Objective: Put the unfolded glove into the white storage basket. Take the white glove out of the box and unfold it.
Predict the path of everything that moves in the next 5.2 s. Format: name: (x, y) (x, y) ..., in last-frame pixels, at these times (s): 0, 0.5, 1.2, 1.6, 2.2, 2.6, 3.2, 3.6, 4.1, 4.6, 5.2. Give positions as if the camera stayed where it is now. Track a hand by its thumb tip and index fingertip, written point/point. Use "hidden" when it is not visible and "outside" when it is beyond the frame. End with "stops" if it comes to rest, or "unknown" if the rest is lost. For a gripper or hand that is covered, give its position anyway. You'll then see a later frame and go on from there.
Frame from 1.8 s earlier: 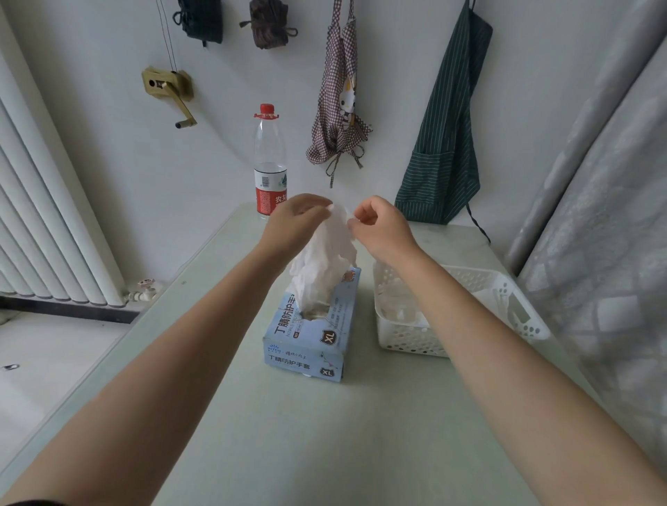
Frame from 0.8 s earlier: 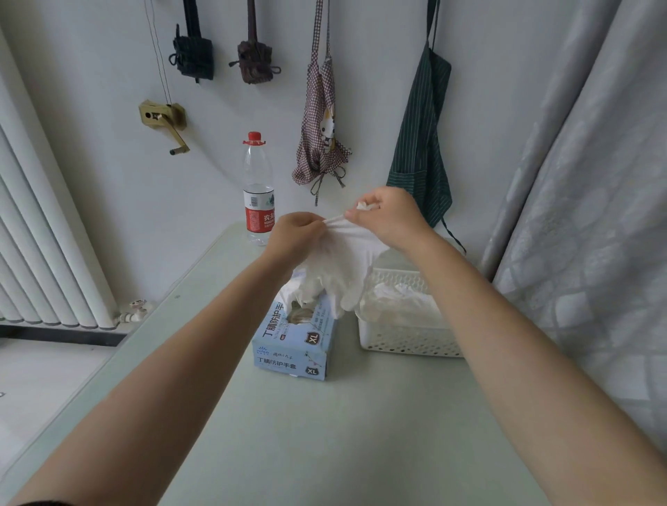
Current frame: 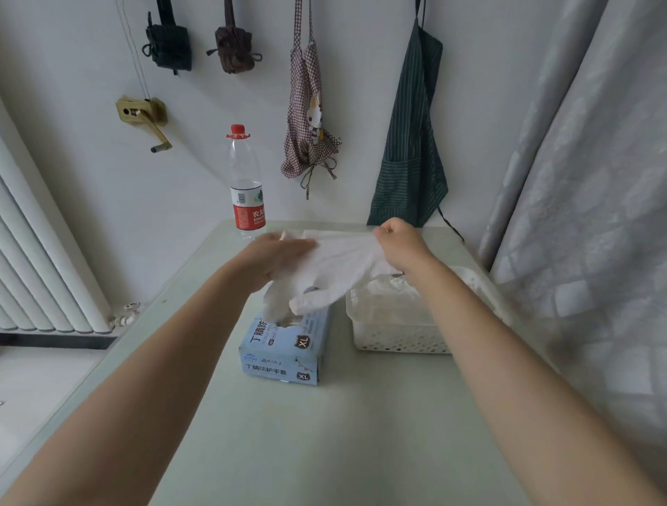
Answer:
white disposable glove: (331, 266) (410, 294) (423, 304) (434, 302) (434, 302) (434, 302) hidden hidden hidden hidden hidden
white disposable glove: (292, 290) (292, 290) (292, 290) (292, 290) (299, 273) (294, 258) (313, 263) (321, 261) (386, 272) (423, 295) (424, 301)
left hand: (320, 241)/(306, 250) (379, 264)/(380, 261) (411, 323)/(406, 281) (323, 266)/(322, 265) (285, 255)/(289, 256) (278, 237)/(287, 243) (307, 241)/(316, 247) (296, 258)/(301, 266) (353, 242)/(355, 250) (377, 259)/(385, 259) (421, 283)/(408, 270)
right hand: (380, 226)/(378, 234) (461, 262)/(464, 268) (467, 283)/(465, 272) (373, 251)/(374, 258) (332, 265)/(322, 255) (311, 225)/(309, 242) (316, 219)/(318, 221) (336, 196)/(339, 208) (427, 242)/(427, 253) (467, 271)/(466, 279) (459, 271)/(466, 267)

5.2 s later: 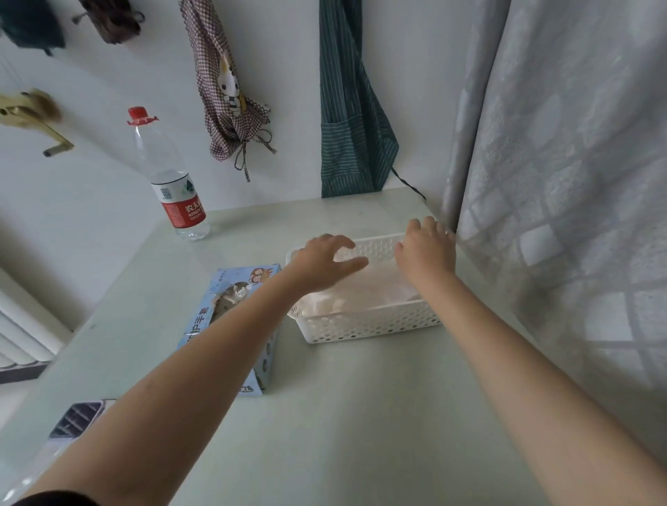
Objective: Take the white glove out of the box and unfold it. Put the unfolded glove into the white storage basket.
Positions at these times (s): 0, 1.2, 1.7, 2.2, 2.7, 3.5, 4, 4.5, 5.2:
white disposable glove: hidden (155, 309) (137, 301) (113, 302) (104, 309) (90, 294) (225, 265) (368, 274) (340, 290)
left hand: (365, 261)/(353, 247) (200, 291)/(204, 284) (210, 267)/(211, 271) (182, 243)/(187, 248) (179, 255)/(180, 247) (195, 243)/(200, 256) (232, 229)/(235, 233) (346, 249)/(347, 242) (305, 243)/(311, 246)
right hand: (408, 239)/(415, 232) (223, 262)/(227, 263) (217, 223)/(218, 226) (176, 288)/(209, 264) (207, 230)/(210, 233) (241, 178)/(253, 194) (307, 202)/(318, 216) (408, 236)/(412, 248) (373, 237)/(372, 236)

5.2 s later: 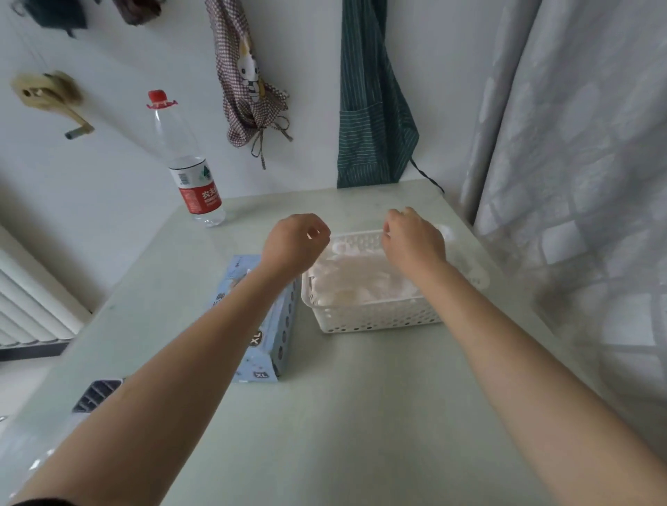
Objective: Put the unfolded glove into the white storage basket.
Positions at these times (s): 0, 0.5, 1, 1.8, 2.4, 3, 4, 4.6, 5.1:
white disposable glove: (253, 287) (258, 284) (225, 249) (245, 286) (248, 268) (227, 287) (255, 253) (256, 244) (369, 272)
left hand: (324, 232)/(329, 235) (245, 276)/(241, 279) (195, 226)/(207, 224) (248, 264)/(240, 257) (233, 231)/(247, 237) (232, 221)/(227, 221) (213, 279)/(222, 273) (245, 241)/(250, 246) (343, 250)/(343, 244)
right hand: (393, 228)/(391, 227) (281, 266)/(271, 262) (247, 251)/(246, 250) (238, 231)/(257, 250) (251, 215)/(249, 203) (248, 232)/(243, 224) (261, 174)/(271, 184) (322, 184)/(318, 191) (435, 229)/(437, 237)

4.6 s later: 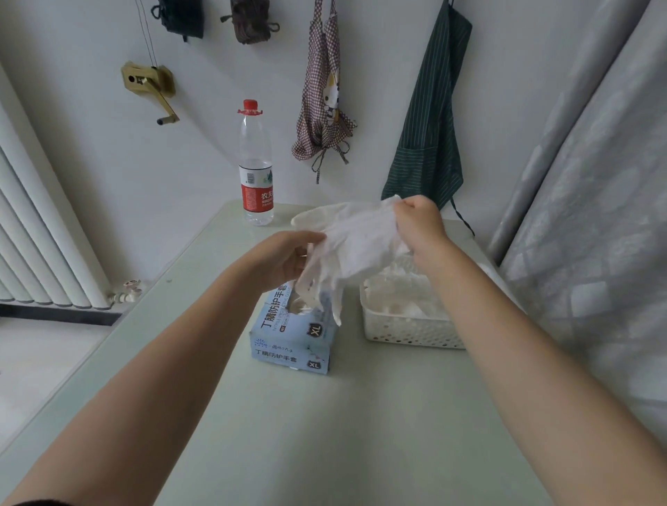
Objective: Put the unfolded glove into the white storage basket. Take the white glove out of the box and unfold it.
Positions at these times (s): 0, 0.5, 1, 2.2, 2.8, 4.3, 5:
white disposable glove: (349, 245) (422, 290) (445, 297) (396, 290) stops
white disposable glove: hidden hidden hidden (304, 296) (306, 287) (332, 253) (348, 257)
left hand: (325, 242)/(327, 247) (396, 267)/(395, 262) (433, 291)/(421, 272) (288, 275)/(291, 271) (291, 276)/(287, 285) (308, 271)/(305, 266) (324, 279)/(317, 271)
right hand: (401, 206)/(397, 212) (480, 264)/(484, 271) (489, 281)/(487, 265) (314, 280)/(308, 280) (327, 265)/(325, 270) (367, 190)/(360, 195) (376, 216)/(358, 220)

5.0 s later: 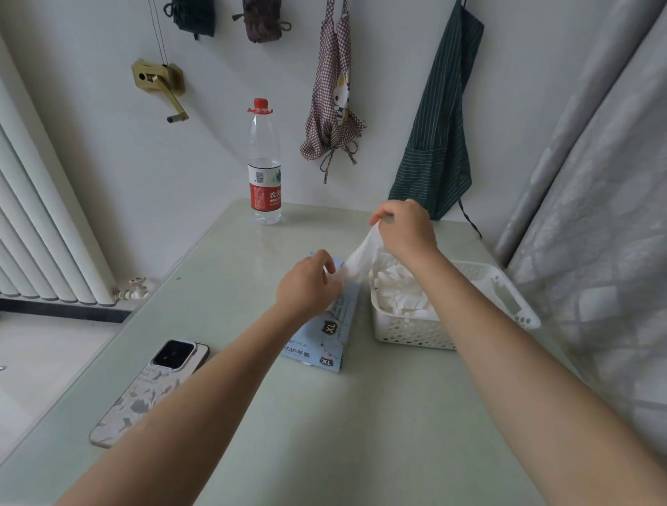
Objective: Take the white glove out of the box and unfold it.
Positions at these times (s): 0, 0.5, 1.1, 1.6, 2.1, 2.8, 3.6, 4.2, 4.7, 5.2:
white disposable glove: (362, 258) (340, 228) (346, 252) (384, 214) (366, 243) (355, 254) (342, 261) (346, 268) (342, 263) (359, 281)
white disposable glove: hidden hidden hidden (326, 280) (305, 282) stops
blue glove box: (321, 326) (321, 326) (321, 326) (321, 318) (304, 314) stops
left hand: (337, 279)/(330, 271) (325, 293)/(311, 277) (337, 271)/(323, 254) (338, 294)/(326, 302) (363, 230)/(345, 245) (354, 230)/(356, 247) (326, 239)/(331, 244) (350, 211)/(352, 220) (336, 208)/(340, 208) (359, 231)/(360, 229)
right hand: (390, 217)/(373, 221) (369, 182)/(372, 173) (369, 203)/(372, 195) (404, 172)/(413, 160) (386, 192)/(388, 186) (410, 209)/(413, 194) (379, 217)/(388, 227) (361, 224)/(362, 220) (386, 246)/(374, 226) (365, 219)/(367, 223)

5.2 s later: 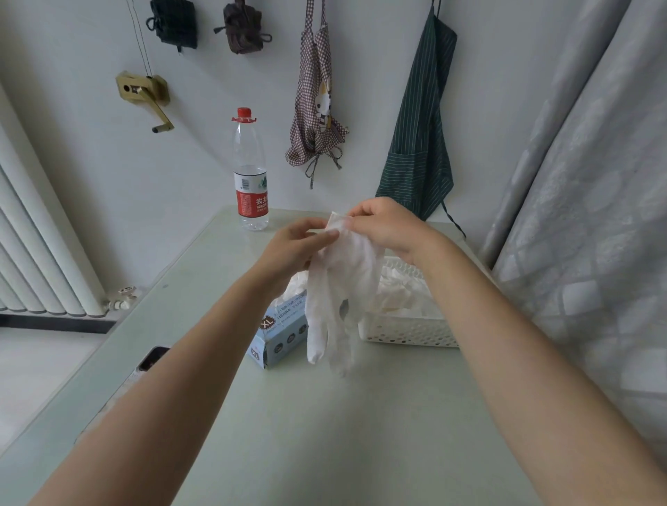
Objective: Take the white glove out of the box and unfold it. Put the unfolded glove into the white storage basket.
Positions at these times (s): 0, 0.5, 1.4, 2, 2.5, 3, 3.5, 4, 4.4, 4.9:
white disposable glove: (340, 282) (340, 247) (439, 296) (390, 294) stops
white disposable glove: (295, 286) (295, 286) (295, 286) (293, 281) (292, 278) (301, 270) (307, 233) (332, 259) (329, 272) (344, 249)
left hand: (336, 234)/(338, 231) (318, 262)/(306, 270) (436, 277)/(426, 269) (334, 246)/(339, 249) (290, 282)/(286, 266) (309, 278)/(302, 262) (307, 229)/(293, 215) (318, 240)/(316, 237) (336, 251)/(339, 232) (325, 257)/(332, 261)
right hand: (342, 221)/(345, 226) (370, 200)/(381, 200) (478, 274)/(475, 273) (395, 253)/(390, 256) (313, 261)/(314, 269) (314, 256)/(314, 263) (350, 209)/(348, 208) (362, 234)/(353, 218) (325, 243)/(337, 257) (361, 234)/(351, 214)

